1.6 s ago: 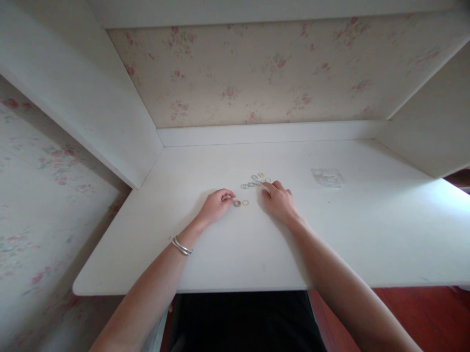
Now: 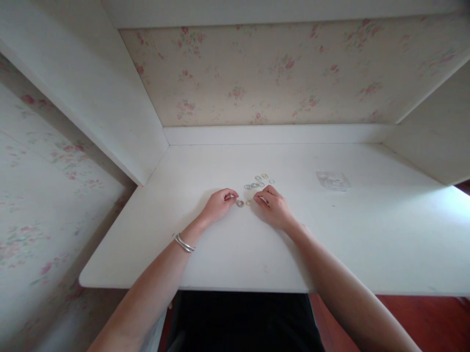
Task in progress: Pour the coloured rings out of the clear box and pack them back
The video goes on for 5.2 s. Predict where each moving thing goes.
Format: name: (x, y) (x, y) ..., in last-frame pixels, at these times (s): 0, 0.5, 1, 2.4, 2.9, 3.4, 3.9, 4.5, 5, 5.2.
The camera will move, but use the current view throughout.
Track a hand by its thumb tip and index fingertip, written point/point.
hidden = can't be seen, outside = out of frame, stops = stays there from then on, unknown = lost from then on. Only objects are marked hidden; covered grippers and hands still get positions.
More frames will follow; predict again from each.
yellow ring: (255, 185) (255, 185) (257, 184) (248, 204) hidden hidden hidden hidden hidden hidden
orange-yellow ring: (264, 176) (264, 176) (264, 176) (264, 176) (264, 176) (265, 178) (267, 181) (248, 203) stops
left hand: (235, 199)/(238, 199) (255, 190)/(256, 189) (259, 188)/(260, 189) (252, 204)/(251, 207) (251, 204)/(251, 204) (225, 193)/(228, 193) (226, 193)/(229, 193) (226, 194)/(229, 193) (229, 193)/(232, 194) (245, 191)/(248, 192)
right hand: (257, 198)/(254, 199) (275, 186)/(271, 188) (274, 186)/(270, 187) (272, 188)/(268, 188) (274, 187)/(269, 187) (266, 178)/(263, 177) (268, 180)/(265, 182) (251, 204)/(247, 205) (268, 190)/(264, 192) (284, 184)/(281, 185)

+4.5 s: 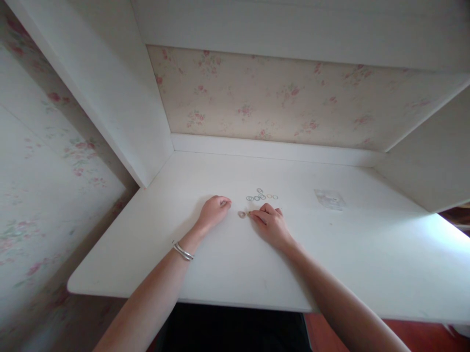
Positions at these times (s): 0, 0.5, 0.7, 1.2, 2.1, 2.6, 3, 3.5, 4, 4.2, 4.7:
yellow ring: hidden (268, 197) (268, 197) (268, 197) (268, 198) (254, 204) (251, 213) stops
left hand: (229, 203)/(232, 203) (233, 203)/(236, 204) (249, 202)/(251, 203) (274, 197)/(271, 200) (271, 202)/(270, 205) (258, 205)/(258, 208) (255, 212)/(254, 215) (246, 200)/(246, 203) (233, 200)/(232, 201) stops
right hand: (254, 215)/(250, 216) (272, 203)/(267, 204) (287, 198)/(283, 199) (294, 197)/(289, 197) (291, 198)/(286, 198) (290, 199)/(285, 198) (289, 199)/(284, 199) (289, 199)/(284, 200) (269, 206)/(264, 205) (260, 204)/(256, 201) (260, 200)/(257, 201)

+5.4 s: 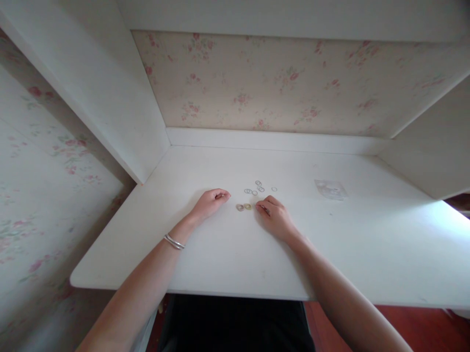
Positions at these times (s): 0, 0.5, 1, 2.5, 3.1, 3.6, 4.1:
blue ring: (248, 191) (248, 191) hidden (257, 205) (256, 206) (256, 206) hidden
blue ring: hidden hidden hidden hidden (252, 191) (251, 192) (255, 205)
left hand: (230, 196)/(231, 197) (236, 196)/(238, 197) (258, 194)/(257, 196) (259, 207)/(258, 210) (234, 194)/(233, 197) (233, 199)/(231, 200) (232, 199)/(231, 201)
right hand: (259, 206)/(255, 208) (269, 200)/(264, 201) (276, 196)/(270, 197) (274, 195)/(269, 196) (262, 196)/(257, 195) (255, 193)/(253, 197) (259, 203)/(256, 207)

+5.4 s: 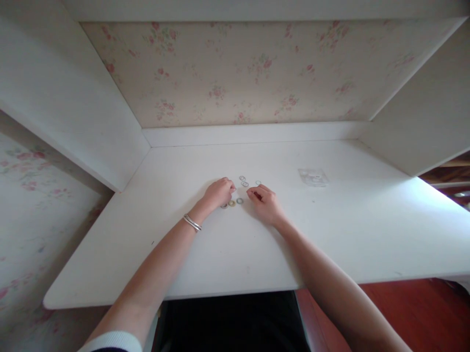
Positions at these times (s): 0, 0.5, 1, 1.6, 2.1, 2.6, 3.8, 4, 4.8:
blue ring: (234, 188) (239, 199) (240, 201) (240, 201) (240, 201) (240, 201) hidden hidden hidden
blue ring: (245, 184) (245, 184) (245, 184) (245, 184) (245, 185) (247, 187) (237, 200) stops
left hand: (233, 190)/(234, 192) (237, 198)/(240, 200) (239, 194)/(240, 196) (215, 195)/(216, 195) stops
right hand: (250, 193)/(246, 195) (252, 191)/(247, 193) (266, 185)/(261, 184) (261, 190)/(258, 185) (245, 189)/(244, 187) (248, 190)/(246, 189) (242, 202)/(238, 202) stops

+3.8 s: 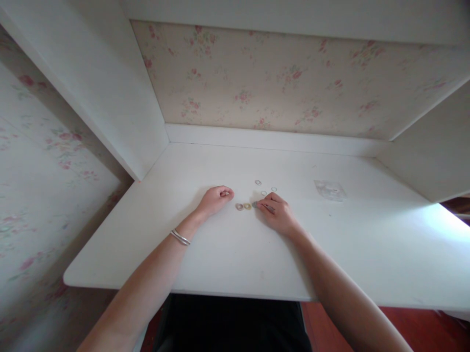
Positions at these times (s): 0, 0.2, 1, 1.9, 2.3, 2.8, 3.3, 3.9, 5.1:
blue ring: (258, 182) (258, 182) (258, 182) (258, 182) (258, 182) (255, 183) (249, 185) (257, 203) (255, 204)
left hand: (233, 195)/(234, 196) (233, 195)/(234, 195) (233, 195)/(234, 196) (248, 190)/(249, 190) (258, 183)/(259, 182) (257, 182)/(256, 185) (252, 185)/(251, 188) (259, 202)/(260, 205) (244, 207)/(242, 201)
right hand: (261, 205)/(256, 205) (260, 207)/(256, 207) (260, 207)/(254, 206) (270, 195)/(267, 197) (275, 193)/(270, 195) (282, 190)/(277, 192) (285, 188)/(280, 190) (282, 190)/(277, 192) (270, 196)/(265, 194)

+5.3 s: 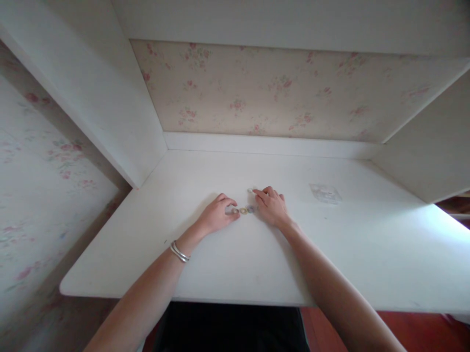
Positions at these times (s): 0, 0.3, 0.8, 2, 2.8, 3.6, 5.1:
clear plastic box: (325, 194) (325, 194) (325, 194) (325, 194) (325, 194) (325, 194) (233, 195)
pale green ring: (250, 191) (250, 192) (259, 200) (257, 208) (258, 209) hidden hidden
pale green ring: (270, 193) (270, 193) (270, 193) (270, 193) (272, 201) (258, 208) hidden
left hand: (239, 215)/(238, 207) (238, 212)/(237, 206) (239, 210)/(236, 203) (238, 213)/(238, 207) (239, 213)/(238, 206) (234, 200)/(237, 203) (239, 207)/(228, 182)
right hand: (258, 197)/(253, 192) (252, 193)/(250, 194) (263, 201)/(259, 201) (262, 211)/(257, 211) (275, 204)/(271, 205) (271, 202)/(268, 202) (238, 201)/(237, 192)

